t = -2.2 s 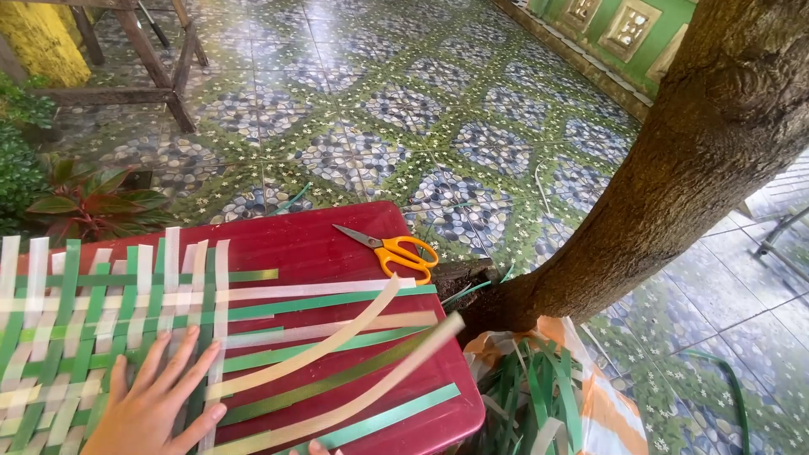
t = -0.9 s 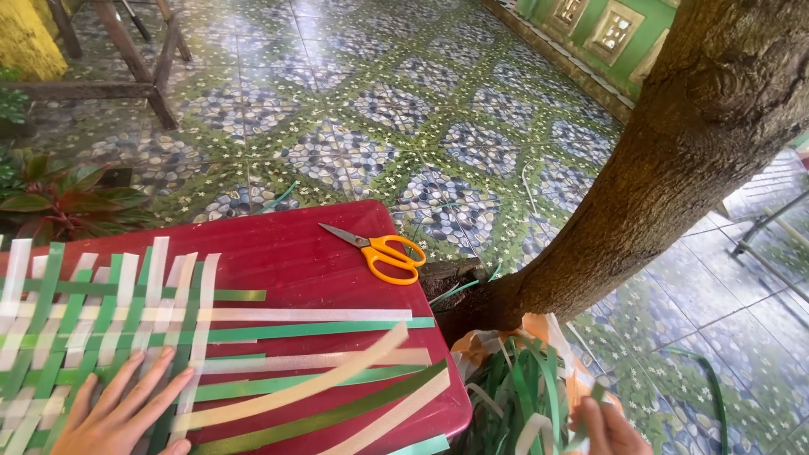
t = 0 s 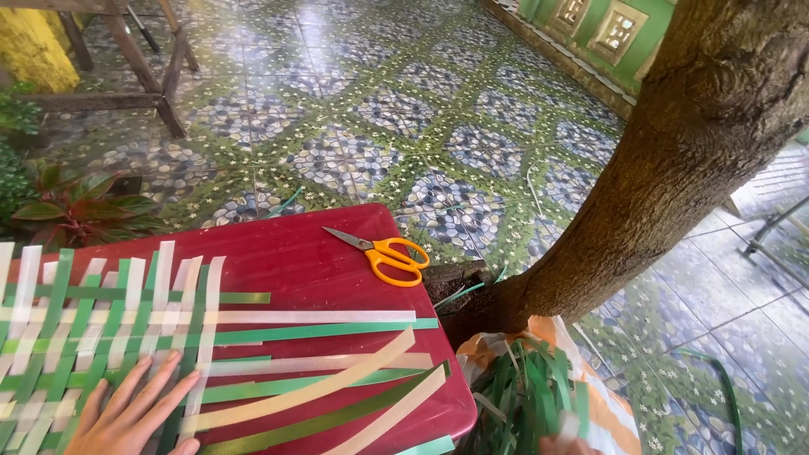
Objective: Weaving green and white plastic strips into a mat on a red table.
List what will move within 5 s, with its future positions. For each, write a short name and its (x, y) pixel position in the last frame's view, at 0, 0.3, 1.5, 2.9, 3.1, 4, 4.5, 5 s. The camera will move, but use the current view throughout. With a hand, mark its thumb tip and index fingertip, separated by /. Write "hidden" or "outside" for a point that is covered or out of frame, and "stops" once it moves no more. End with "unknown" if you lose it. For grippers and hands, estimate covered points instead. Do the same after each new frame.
long white plastic strip: hidden hidden (449, 260) hidden outside (423, 343) (418, 345) (398, 332)
left hand: (208, 440)/(203, 366) (206, 435)/(199, 365) (184, 396)/(97, 271) (243, 373)/(228, 322) (242, 383)/(229, 330) (222, 370)/(216, 335) (229, 337)/(212, 313) (200, 334)/(189, 300)
right hand: (549, 412)/(581, 410) (482, 418)/(471, 392) (690, 385)/(634, 389) unknown

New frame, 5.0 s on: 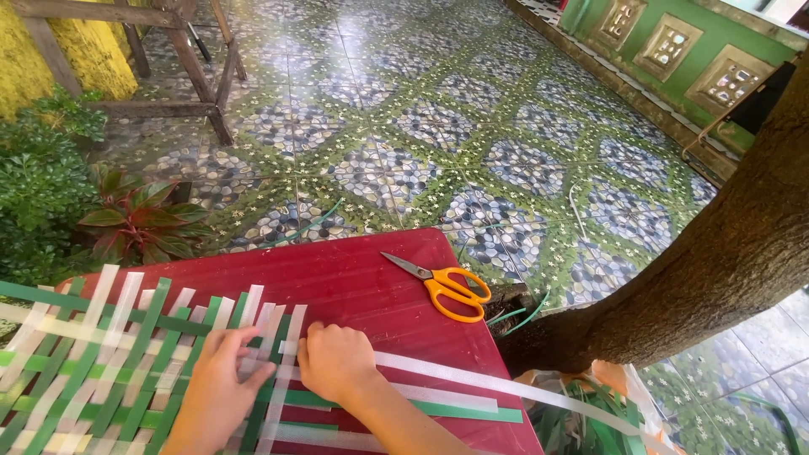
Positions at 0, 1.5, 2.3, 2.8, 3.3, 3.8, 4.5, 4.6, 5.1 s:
long white plastic strip: (474, 378) (473, 361) (456, 376) (450, 357) (465, 369) (451, 378) (448, 364) (448, 362) (453, 386)
left hand: (273, 364)/(261, 327) (264, 347)/(236, 318) (260, 350)/(236, 336) (254, 349)/(246, 325) (250, 345)/(242, 330) (224, 338)/(244, 313) (247, 340)/(245, 318) stops
right hand: (298, 341)/(315, 329) (314, 331)/(334, 337) (303, 326)/(317, 330) (291, 336)/(303, 336) (325, 324)/(335, 330) (303, 332)/(310, 337) (299, 343)/(309, 332) (299, 342)/(311, 335) (314, 340)/(319, 345)

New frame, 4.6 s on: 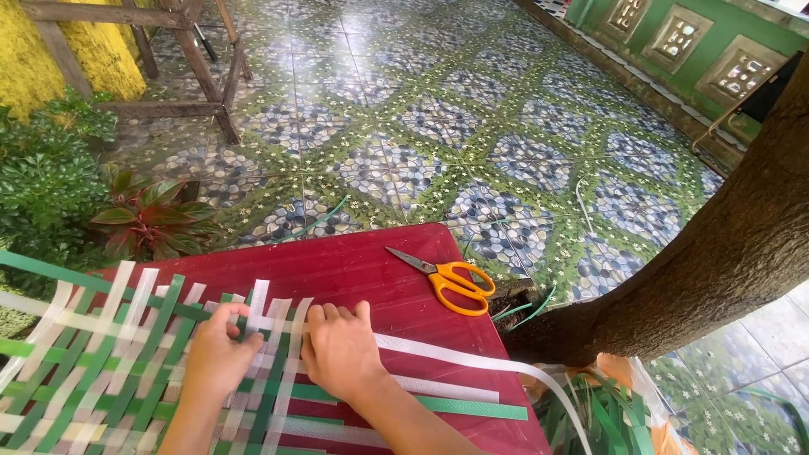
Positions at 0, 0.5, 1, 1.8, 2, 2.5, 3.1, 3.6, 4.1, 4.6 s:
long white plastic strip: (453, 358) (458, 382) (454, 359) (454, 394) (453, 385) (448, 379) (444, 376) (438, 376) (439, 376) (434, 368)
left hand: (257, 337)/(252, 318) (258, 337)/(251, 318) (250, 346)/(249, 320) (241, 331)/(246, 330) (241, 341)/(248, 324) (253, 325)/(253, 326) (247, 336)/(251, 317) (252, 339)/(219, 314) (237, 338)/(246, 297) (236, 343)/(220, 323)
right hand: (306, 338)/(317, 331) (320, 336)/(325, 341) (323, 353)/(324, 351) (310, 350)/(319, 352) (312, 349)/(318, 349) (308, 348)/(314, 336) stops

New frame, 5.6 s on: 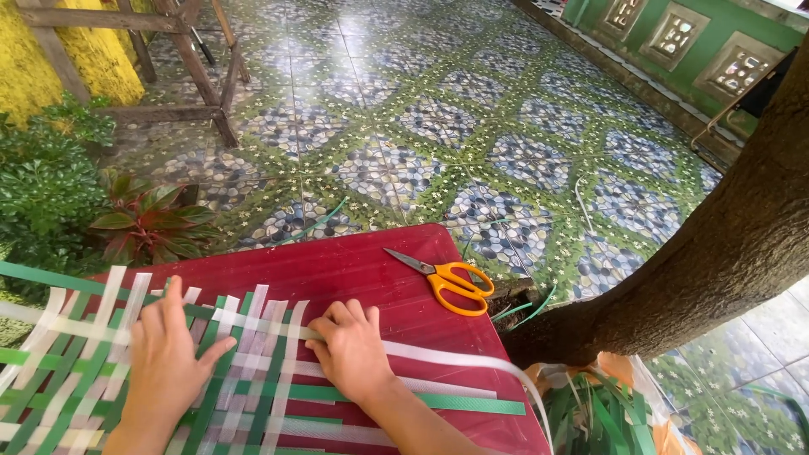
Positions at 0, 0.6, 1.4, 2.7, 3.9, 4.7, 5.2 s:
long white plastic strip: (423, 354) (417, 353) (414, 342) (404, 339) (372, 344) (354, 340) (356, 338)
woven green and white strip mat: (152, 382) (148, 386) (142, 389) (151, 383) (149, 383) (160, 378) (175, 373)
left hand: (234, 340)/(175, 279) (229, 341)/(156, 280) (227, 344)/(169, 297) (226, 352)/(211, 324) (188, 327)/(175, 341) (183, 320)/(173, 309) (192, 313)/(176, 303)
right hand: (311, 339)/(313, 332) (321, 341)/(320, 330) (320, 336)/(320, 328) (326, 346)/(324, 326) (326, 349)/(330, 338) (361, 377)/(355, 327) (431, 387)/(421, 330)

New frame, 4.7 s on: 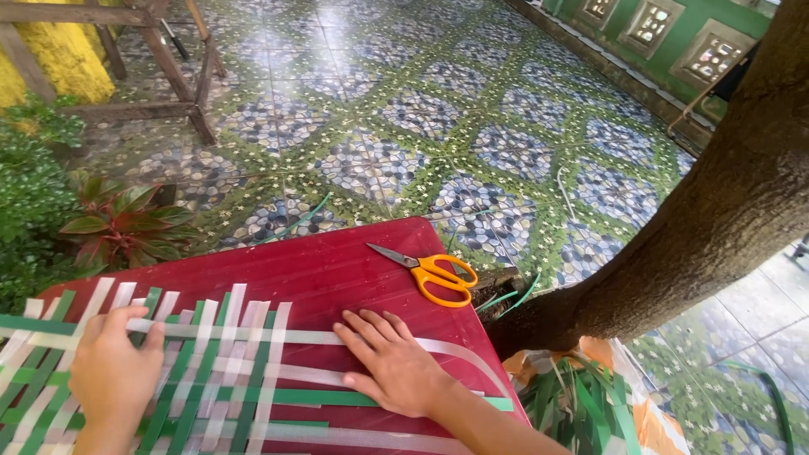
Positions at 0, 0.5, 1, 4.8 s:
orange-handled scissors: (426, 270) (426, 270) (426, 270) (538, 406)
long white plastic strip: (335, 337) (339, 335) (343, 334) (364, 343)
woven green and white strip mat: (133, 388) (163, 377) stops
left hand: (156, 327)/(145, 316) (165, 319)/(148, 309) (420, 349)/(419, 312) (514, 350)/(503, 354)
right hand: (341, 374)/(335, 324) (412, 380)/(401, 324) (422, 356)/(410, 327) (528, 418)/(511, 420)

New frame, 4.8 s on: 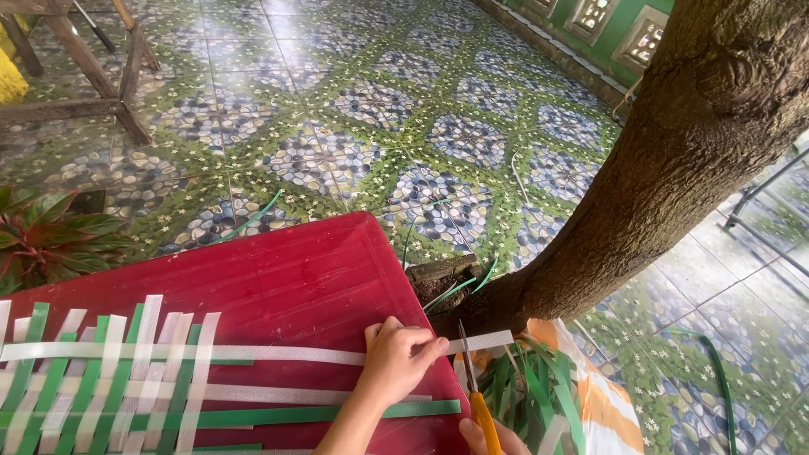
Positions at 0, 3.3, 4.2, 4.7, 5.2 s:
left hand: (447, 344)/(439, 348) (445, 348)/(434, 362) stops

